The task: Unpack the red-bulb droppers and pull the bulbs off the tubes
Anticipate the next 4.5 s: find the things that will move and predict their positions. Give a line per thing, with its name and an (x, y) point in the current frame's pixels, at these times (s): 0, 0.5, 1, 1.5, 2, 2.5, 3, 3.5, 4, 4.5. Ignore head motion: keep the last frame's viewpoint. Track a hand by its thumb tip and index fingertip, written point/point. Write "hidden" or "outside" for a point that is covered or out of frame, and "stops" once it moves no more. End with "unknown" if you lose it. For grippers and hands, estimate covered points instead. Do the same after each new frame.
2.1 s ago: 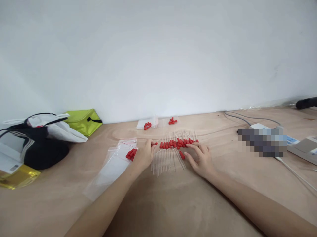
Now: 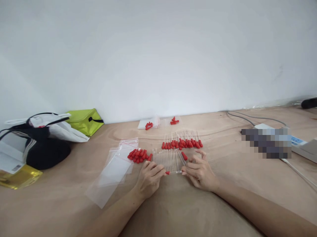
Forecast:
red rubber bulb: (167, 172) (135, 144) (131, 147) (131, 149) (130, 150) (130, 150) (130, 150) (130, 150) (130, 150) hidden
clear glass dropper tube: (176, 172) (179, 152) (175, 160) (176, 166) (176, 166) (176, 166) (176, 166) hidden hidden hidden
red rubber bulb: hidden hidden hidden (163, 146) (164, 145) (159, 162) (165, 168) (165, 171) (150, 157) (131, 151)
clear glass dropper tube: hidden hidden hidden hidden hidden (170, 160) (173, 168) (173, 170) (178, 156) (178, 159)
left hand: (160, 170)/(162, 172) (135, 148)/(135, 142) (132, 149)/(131, 150) (144, 149)/(143, 149) (164, 142)/(161, 145) (160, 163)/(157, 165) (164, 167)/(166, 167) (163, 169)/(164, 172) (146, 158)/(149, 155) (137, 149)/(135, 147)
right hand: (187, 169)/(185, 171) (183, 154)/(180, 155) (171, 163)/(173, 161) (184, 160)/(183, 160) (190, 157)/(186, 157) (183, 165)/(181, 152) (179, 168)/(177, 168) (179, 170)/(179, 171) (185, 160)/(181, 159) (181, 160)/(180, 162)

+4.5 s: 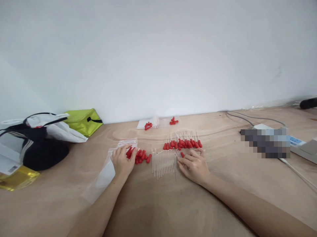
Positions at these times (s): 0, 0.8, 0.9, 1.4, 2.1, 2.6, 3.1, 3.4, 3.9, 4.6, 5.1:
red rubber bulb: hidden (184, 141) (184, 141) (198, 148) (178, 170) (188, 164) (191, 153) (188, 154) stops
clear glass dropper tube: hidden hidden hidden (186, 144) (171, 170) (156, 169) (153, 152) (155, 158) hidden hidden hidden
red rubber bulb: hidden hidden hidden hidden hidden hidden hidden hidden (194, 145) (187, 158) (179, 167)
clear glass dropper tube: hidden hidden hidden hidden hidden hidden hidden hidden hidden (176, 158) (171, 168)
left hand: (136, 149)/(134, 147) (183, 177)/(176, 153) (183, 176)/(175, 152) (169, 170)/(166, 157) (168, 169)/(168, 172) (156, 169)/(157, 172) (148, 161)/(154, 157) (153, 162)/(157, 160) (161, 173)/(160, 161) (160, 170)/(158, 155) (168, 169)/(170, 170)
right hand: (180, 161)/(179, 162) (179, 141)/(183, 142) (179, 140)/(183, 142) (196, 150)/(196, 149) (178, 172)/(176, 169) (187, 165)/(185, 166) (191, 155)/(194, 157) (190, 155)/(190, 155) (187, 144)/(191, 145) (191, 160)/(188, 158) (179, 170)/(177, 167)

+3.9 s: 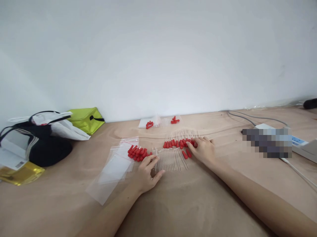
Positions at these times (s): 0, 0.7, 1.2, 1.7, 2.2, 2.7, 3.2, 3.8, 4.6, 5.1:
red rubber bulb: (195, 144) (187, 156) (180, 165) (178, 170) (197, 150) (192, 153) stops
clear glass dropper tube: hidden (176, 156) (172, 166) (172, 170) (157, 159) (157, 152) hidden hidden hidden hidden
red rubber bulb: hidden hidden hidden hidden hidden hidden hidden (193, 142) (176, 165) (175, 168)
left hand: (162, 171)/(161, 159) (161, 168)/(159, 153) (169, 167)/(170, 168) (168, 169)/(169, 172) (153, 162)/(155, 161) (154, 157)/(158, 153) (165, 167)/(165, 160) (167, 172)/(164, 159) (166, 165)/(168, 165) (169, 168)/(170, 167)
right hand: (188, 142)/(192, 143) (192, 158)/(189, 157) (180, 168)/(178, 165) (180, 170)/(179, 171) (198, 154)/(196, 155) (193, 153)/(193, 154) (196, 150)/(192, 147) (193, 144)/(191, 143) (182, 168)/(177, 163) (179, 168)/(176, 167)

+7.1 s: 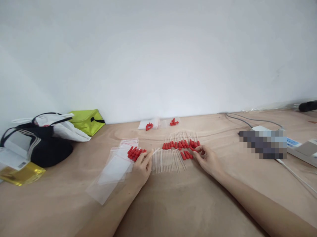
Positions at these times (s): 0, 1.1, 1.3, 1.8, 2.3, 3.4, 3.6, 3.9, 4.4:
red rubber bulb: hidden (196, 144) (196, 143) (180, 159) (173, 165) (188, 155) (194, 150) (192, 152) (194, 154)
clear glass dropper tube: hidden hidden (188, 139) (170, 158) (167, 165) (154, 160) (150, 152) (153, 155) (156, 161)
left hand: (150, 159)/(155, 151) (162, 170)/(162, 160) (162, 170)/(162, 159) (163, 164)/(165, 155) (166, 165)/(169, 164) (148, 163)/(152, 159) (147, 160)/(153, 150) (151, 158)/(154, 157) (161, 165)/(160, 160)
right hand: (195, 152)/(195, 152) (191, 143)/(193, 143) (193, 141)/(192, 141) (186, 161)/(181, 159) (173, 166)/(171, 163) (194, 159)/(188, 155) (196, 154)/(192, 148) (194, 153)/(195, 154) (194, 152)/(194, 154)

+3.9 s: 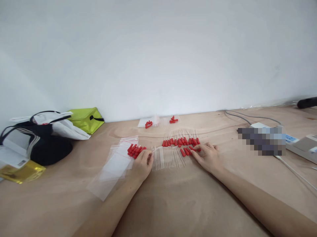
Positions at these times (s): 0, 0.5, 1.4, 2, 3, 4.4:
red rubber bulb: hidden hidden (195, 138) (175, 160) (177, 165) (193, 150)
clear glass dropper tube: hidden hidden (188, 135) (167, 161) (168, 166) (154, 159)
left hand: (150, 155)/(153, 155) (161, 162)/(160, 157) (157, 158)/(159, 154) (165, 161)/(167, 161) (161, 164)/(164, 165) (162, 170)/(160, 157)
right hand: (193, 150)/(195, 151) (193, 149)/(193, 151) (194, 138)/(195, 141) (175, 163)/(173, 159) (183, 164)/(179, 165) (192, 149)/(195, 151)

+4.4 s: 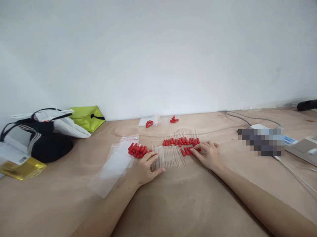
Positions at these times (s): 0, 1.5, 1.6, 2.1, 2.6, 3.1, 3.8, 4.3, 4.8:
red rubber bulb: hidden (177, 161) (174, 163) (173, 165) (180, 162) (200, 145) (196, 149) hidden hidden
clear glass dropper tube: hidden (169, 161) (168, 163) (168, 165) (162, 164) (152, 147) (155, 156) hidden hidden
left hand: (162, 169)/(160, 156) (166, 163)/(169, 158) (167, 163)/(169, 161) (166, 164)/(169, 166) (160, 163)/(163, 164) (147, 154)/(152, 145) (162, 169)/(159, 155) (158, 176)/(156, 152) (155, 162)/(154, 152)
right hand: (193, 149)/(195, 151) (179, 163)/(180, 164) (177, 164)/(177, 164) (175, 166)/(175, 166) (182, 163)/(181, 164) (198, 146)/(198, 142) (196, 145)/(196, 148) (182, 138)/(185, 141) (187, 138)/(188, 141)

